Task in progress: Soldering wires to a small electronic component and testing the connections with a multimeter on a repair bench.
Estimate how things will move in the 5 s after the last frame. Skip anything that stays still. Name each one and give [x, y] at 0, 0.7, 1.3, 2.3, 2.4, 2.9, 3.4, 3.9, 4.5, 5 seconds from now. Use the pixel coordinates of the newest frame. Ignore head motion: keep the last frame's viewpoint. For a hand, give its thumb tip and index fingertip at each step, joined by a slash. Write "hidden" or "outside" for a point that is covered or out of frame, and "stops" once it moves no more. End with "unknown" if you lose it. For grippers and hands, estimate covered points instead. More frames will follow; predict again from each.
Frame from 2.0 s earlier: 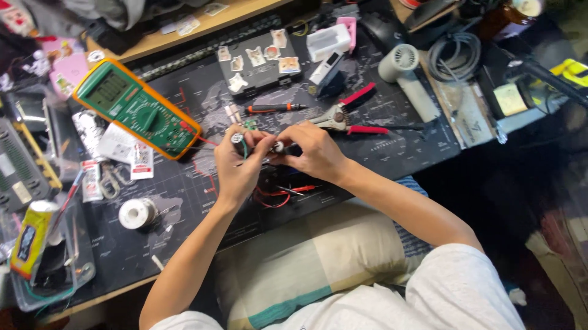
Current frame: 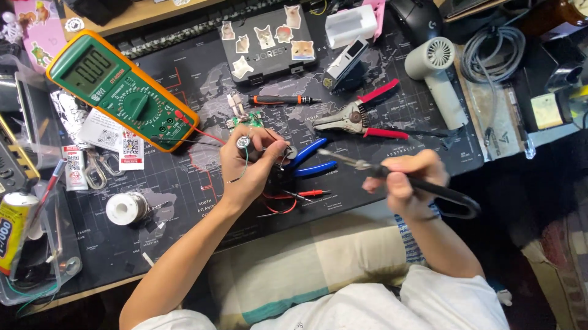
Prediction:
black soldering iron: [390, 174] [354, 175] [352, 185] [350, 189] [349, 191] [338, 200] stops
right hand: [394, 173]/[397, 172] [361, 180]/[364, 177] [355, 185]/[360, 181] [350, 190]/[354, 186] [348, 192]/[353, 189] [335, 198]/[341, 195] stops

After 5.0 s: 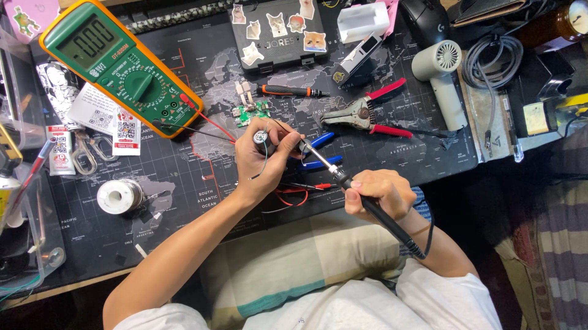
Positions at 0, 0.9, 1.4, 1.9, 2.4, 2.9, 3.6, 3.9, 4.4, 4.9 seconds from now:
black soldering iron: [358, 194] [375, 170] [368, 170] [368, 168] [369, 166] [370, 166] [370, 167] [371, 166] [374, 159] [377, 158]
right hand: [349, 192]/[356, 190] [372, 176]/[376, 168] [362, 175]/[366, 170] [364, 174]/[367, 170] [368, 170]/[369, 166] [368, 170]/[369, 166] [369, 170]/[369, 166] [369, 168]/[369, 165] [365, 157]/[368, 160] [364, 154]/[370, 161]

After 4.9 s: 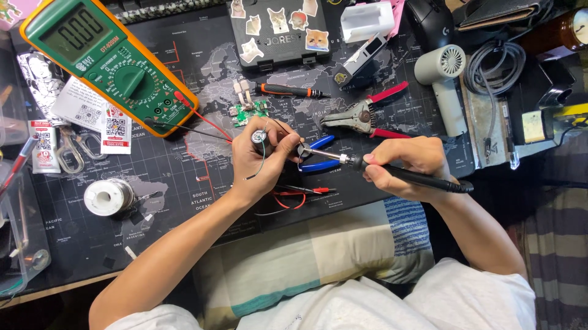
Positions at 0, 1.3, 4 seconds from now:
left hand: [298, 132]/[278, 143] [299, 134]/[279, 145] [348, 112]/[336, 110]
right hand: [367, 162]/[373, 169] [366, 164]/[374, 168] outside/[571, 266]

